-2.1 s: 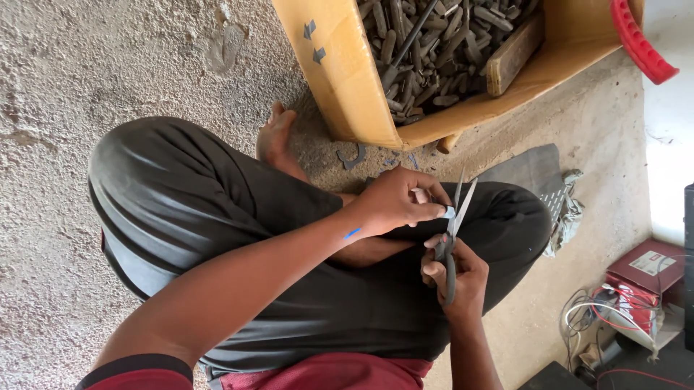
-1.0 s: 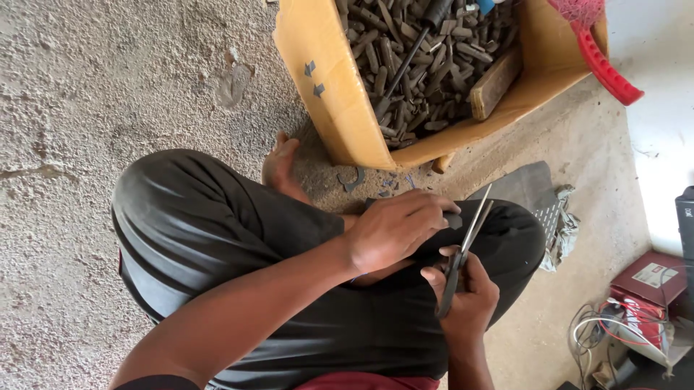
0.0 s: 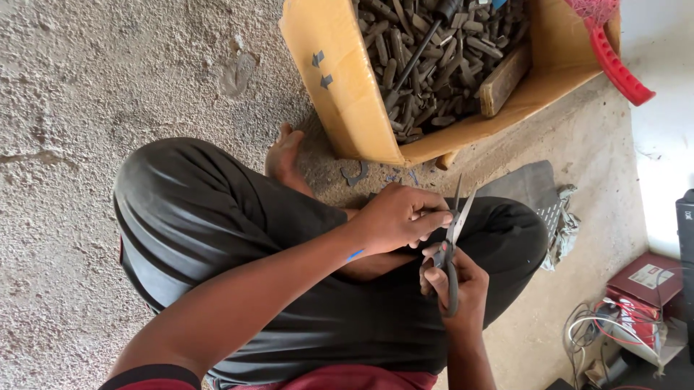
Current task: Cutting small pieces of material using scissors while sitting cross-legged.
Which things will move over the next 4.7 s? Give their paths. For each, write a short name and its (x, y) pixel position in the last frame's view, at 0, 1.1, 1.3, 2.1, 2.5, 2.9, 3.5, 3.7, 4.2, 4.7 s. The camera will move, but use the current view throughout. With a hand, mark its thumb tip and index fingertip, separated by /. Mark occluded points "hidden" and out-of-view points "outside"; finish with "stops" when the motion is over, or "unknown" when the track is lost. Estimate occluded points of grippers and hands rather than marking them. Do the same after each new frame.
small dark rubber patch: (451, 214) (450, 213) (447, 211) (446, 211) (442, 199) (442, 207) (439, 202) (439, 202) (445, 201) (446, 212)
left hand: (448, 219)/(445, 225) (443, 216)/(442, 222) (442, 218)/(440, 216) (441, 215)/(432, 212) (439, 206)/(431, 203) (440, 212)/(427, 210) (437, 208)/(426, 207) (434, 204)/(424, 200) (441, 207)/(438, 203) (443, 214)/(439, 215)
right hand: (427, 267)/(427, 254) (429, 267)/(424, 254) (425, 264)/(424, 253) (423, 256)/(420, 249) (434, 261)/(420, 248) (418, 252)/(415, 242) (423, 258)/(420, 250) (424, 262)/(418, 251) (422, 256)/(419, 248) (418, 253)/(415, 246)

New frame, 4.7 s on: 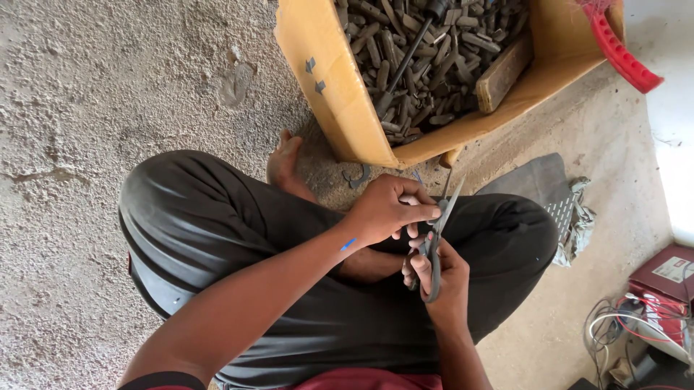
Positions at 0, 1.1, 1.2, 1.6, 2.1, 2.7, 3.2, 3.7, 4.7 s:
gray-handled scissors: (435, 237) (435, 237) (434, 235) (437, 244) (439, 237) (442, 239) (639, 307) (441, 331) (431, 241)
small dark rubber patch: (439, 211) (437, 219) (437, 217) (442, 213) (443, 216) (439, 222) (424, 202) (431, 212) (441, 209)
right hand: (415, 253)/(412, 246) (414, 251)/(411, 249) (411, 251)/(409, 250) (433, 270)/(409, 246) (427, 263)/(411, 244) (422, 255)/(415, 252) (511, 334)/(493, 311) (453, 331)/(467, 319) (408, 254)/(410, 247)

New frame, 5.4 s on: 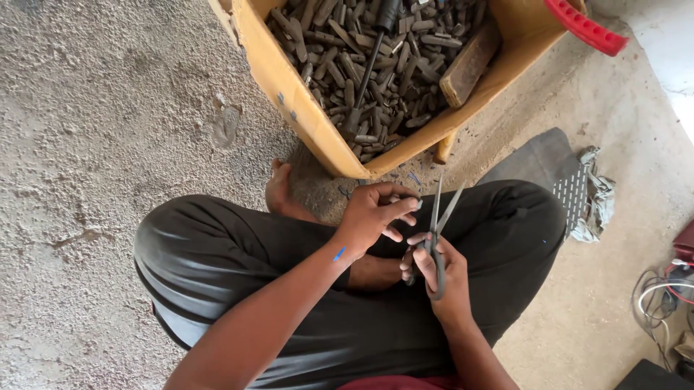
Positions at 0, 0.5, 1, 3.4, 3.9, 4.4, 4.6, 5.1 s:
gray-handled scissors: (434, 236) (425, 236) (427, 235) (437, 220) (445, 211) (437, 214) (436, 228) (435, 272)
small dark rubber patch: (418, 203) (430, 206) (424, 216) hidden hidden hidden hidden (418, 219)
left hand: (415, 204)/(416, 200) (420, 206)/(418, 201) (418, 216)/(414, 215) unknown
right hand: (417, 248)/(410, 243) (408, 253)/(407, 246) (411, 249)/(407, 243) (420, 230)/(414, 222) (430, 225)/(421, 214) (422, 229)/(414, 218) (416, 242)/(412, 233) (418, 291)/(422, 282)

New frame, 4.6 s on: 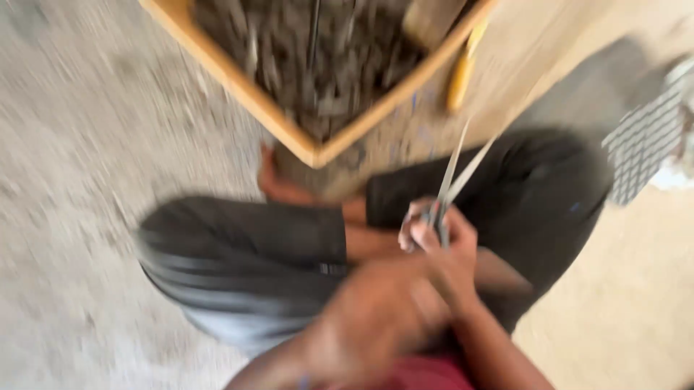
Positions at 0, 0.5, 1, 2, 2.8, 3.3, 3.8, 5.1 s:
gray-handled scissors: (442, 203) (457, 250) (439, 248) (439, 244) (444, 252) (443, 247) stops
small dark rubber patch: hidden (420, 194) (431, 202) (433, 219) (435, 221) (436, 221) (428, 213) (422, 211)
left hand: (399, 257)/(424, 230) (418, 190)/(422, 189) (427, 206)/(425, 201) (431, 220)/(427, 218) (431, 219)/(427, 218) (432, 220)/(426, 218) (422, 207)/(427, 205) (419, 203)/(421, 201)
right hand: (416, 222)/(414, 211) (435, 272)/(443, 260) (424, 268)/(425, 262) (413, 269)/(425, 265) (427, 282)/(424, 260) (417, 273)/(424, 261) (421, 262)/(423, 254) (417, 265)/(426, 255)

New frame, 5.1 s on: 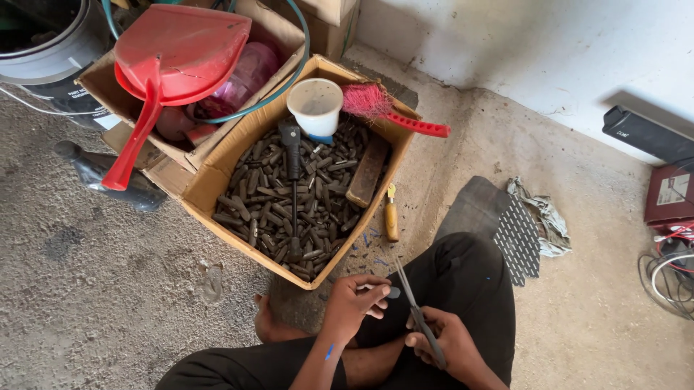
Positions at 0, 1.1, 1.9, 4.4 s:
gray-handled scissors: (416, 312) (416, 310) (419, 307) (442, 294)
right hand: (405, 337)/(410, 329) (405, 331)/(410, 327) (408, 327)/(413, 324) (429, 314)/(418, 305)

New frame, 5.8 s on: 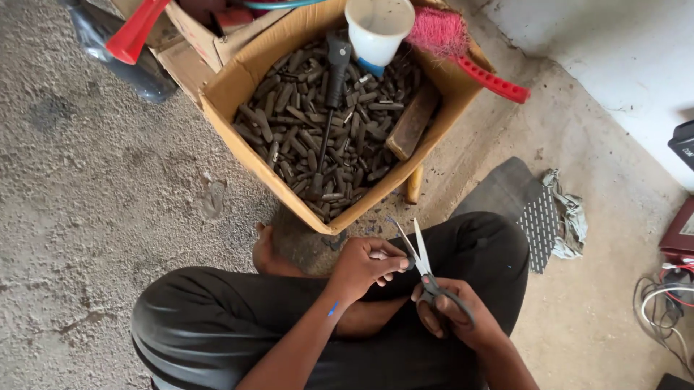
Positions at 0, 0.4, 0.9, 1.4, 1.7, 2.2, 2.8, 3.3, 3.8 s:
left hand: (406, 261)/(404, 261) (403, 259)/(403, 259) (403, 261)/(403, 260) (403, 264)/(404, 260) (398, 261)/(401, 253) (399, 255)/(398, 254) (394, 258)/(393, 237) (396, 259)/(392, 229) (396, 257)/(385, 240)
right hand: (440, 297)/(414, 299) (431, 302)/(412, 301) (420, 307)/(411, 301) (412, 303)/(413, 300) (411, 301)/(410, 297) (404, 304)/(407, 300) stops

